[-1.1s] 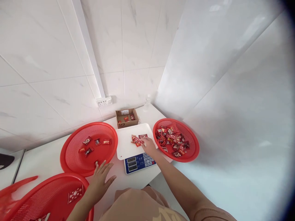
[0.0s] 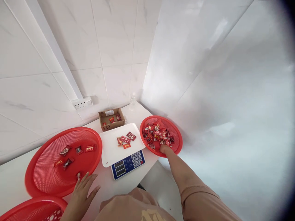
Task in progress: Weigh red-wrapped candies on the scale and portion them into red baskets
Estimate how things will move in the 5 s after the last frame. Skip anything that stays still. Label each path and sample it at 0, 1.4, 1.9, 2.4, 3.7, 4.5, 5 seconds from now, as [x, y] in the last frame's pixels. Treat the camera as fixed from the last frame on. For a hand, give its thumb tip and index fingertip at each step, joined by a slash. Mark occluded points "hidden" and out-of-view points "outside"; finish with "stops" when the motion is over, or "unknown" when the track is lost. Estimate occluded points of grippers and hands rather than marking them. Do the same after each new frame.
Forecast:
red plastic mesh basket: [64, 163] [64, 163] [64, 163] [64, 163] [64, 163] [65, 175] [63, 177]
left hand: [97, 186]/[97, 176] [100, 184]/[101, 175] [101, 183]/[102, 174] [98, 186]/[99, 176] [93, 187]/[92, 174] [74, 200]/[75, 194] [88, 195]/[88, 187]

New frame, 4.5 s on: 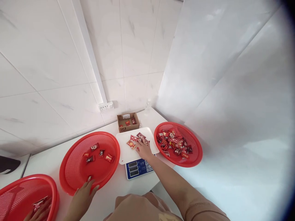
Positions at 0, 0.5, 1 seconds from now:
left hand: [95, 185]/[95, 181] [106, 184]/[106, 179] unknown
right hand: [135, 148]/[134, 141] [147, 148]/[149, 140] [152, 148]/[153, 139]

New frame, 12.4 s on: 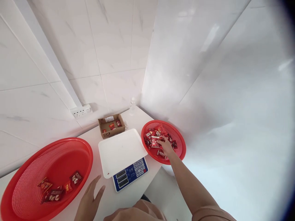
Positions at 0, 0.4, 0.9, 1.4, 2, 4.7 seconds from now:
bunch of red-wrapped candies: [157, 141] [119, 164] [111, 177] [110, 180] [114, 180] [123, 149]
left hand: [104, 184]/[101, 175] [119, 165]/[118, 155] [112, 171]/[112, 167] [112, 173]/[111, 171] [109, 175]/[113, 173] [111, 188]/[109, 187]
right hand: [157, 140]/[158, 136] [118, 169]/[118, 157] [123, 155]/[125, 143] [118, 162]/[118, 153] [119, 172]/[121, 167] [155, 148]/[154, 146]

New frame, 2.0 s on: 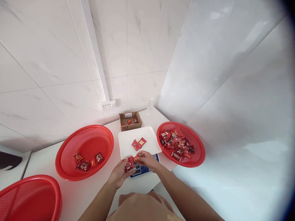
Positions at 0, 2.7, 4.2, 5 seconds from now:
bunch of red-wrapped candies: [130, 165] [138, 143] stops
red-orange wrapped candy: hidden hidden [151, 139] [152, 150]
left hand: [128, 157]/[131, 157] [128, 170]/[125, 170] [122, 181]/[122, 179] [122, 181]/[123, 179]
right hand: [136, 158]/[137, 155] [170, 149]/[169, 146] [148, 141]/[145, 139] [147, 150]/[146, 155]

